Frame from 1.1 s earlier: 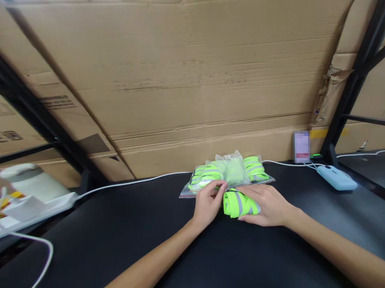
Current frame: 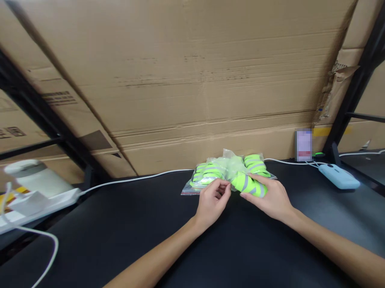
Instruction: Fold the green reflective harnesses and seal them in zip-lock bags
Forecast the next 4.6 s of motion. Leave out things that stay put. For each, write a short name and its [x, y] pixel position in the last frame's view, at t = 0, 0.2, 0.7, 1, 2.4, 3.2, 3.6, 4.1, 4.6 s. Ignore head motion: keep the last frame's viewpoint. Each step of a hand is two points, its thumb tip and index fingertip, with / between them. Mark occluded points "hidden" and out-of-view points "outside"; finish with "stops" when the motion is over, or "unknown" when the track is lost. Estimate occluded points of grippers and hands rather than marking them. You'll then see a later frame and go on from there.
clear zip-lock bag: [230, 166] [228, 166] [228, 163] [213, 173] [232, 172] [248, 184] [251, 192] [247, 195] [257, 212]
rolled green reflective harness: [248, 185] [248, 185] [251, 182] [242, 191] [238, 193] [239, 194] [240, 194] [239, 198] [244, 207]
left hand: [229, 187]/[230, 189] [230, 189]/[232, 193] [239, 196]/[240, 194] [234, 188]/[238, 183] [245, 208]/[242, 183] [242, 214]/[239, 185] [239, 211]/[239, 188] [244, 213]/[242, 192] [246, 221]/[248, 199]
right hand: [244, 193]/[248, 174] [245, 192]/[247, 175] [246, 187]/[249, 173] [239, 201]/[241, 176] [243, 197]/[241, 182] [244, 204]/[242, 183] [246, 206]/[241, 184] [246, 208]/[240, 190] [253, 187]/[248, 197]

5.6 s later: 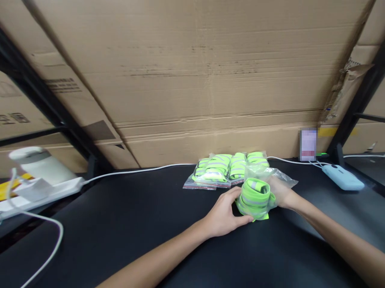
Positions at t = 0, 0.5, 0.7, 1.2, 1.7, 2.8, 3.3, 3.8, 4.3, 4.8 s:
clear zip-lock bag: [262, 189] [259, 186] [249, 177] [239, 173] [240, 176] [242, 179] [245, 179] [243, 180] stops
rolled green reflective harness: [255, 198] [253, 196] [246, 186] [240, 180] [244, 182] [246, 185] [248, 182] [244, 182] stops
left hand: [254, 219]/[254, 197] [254, 219]/[252, 199] [249, 208]/[247, 194] [239, 187]/[242, 188] [243, 189]/[231, 197] [238, 195]/[232, 192] [239, 196]/[240, 205] [238, 197]/[233, 205] [236, 194]/[228, 208] [232, 192]/[226, 198]

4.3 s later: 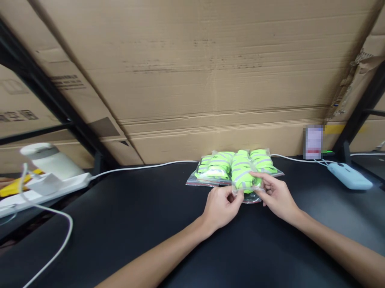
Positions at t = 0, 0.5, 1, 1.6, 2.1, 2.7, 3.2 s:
clear zip-lock bag: [245, 179] [245, 179] [245, 177] [245, 177] [246, 175] [248, 174] [245, 171]
rolled green reflective harness: [244, 178] [245, 177] [245, 175] [245, 175] [246, 174] [249, 172] [245, 170]
left hand: [240, 191]/[231, 205] [235, 189]/[229, 195] [230, 188]/[232, 190] [232, 188]/[234, 188] [236, 193]/[243, 182] [240, 190]/[245, 177] [229, 183]/[233, 171]
right hand: [255, 189]/[249, 174] [256, 190]/[250, 170] [256, 186]/[251, 172] [256, 187]/[251, 169] [261, 190]/[253, 169] [261, 185]/[264, 177] [258, 193]/[257, 173]

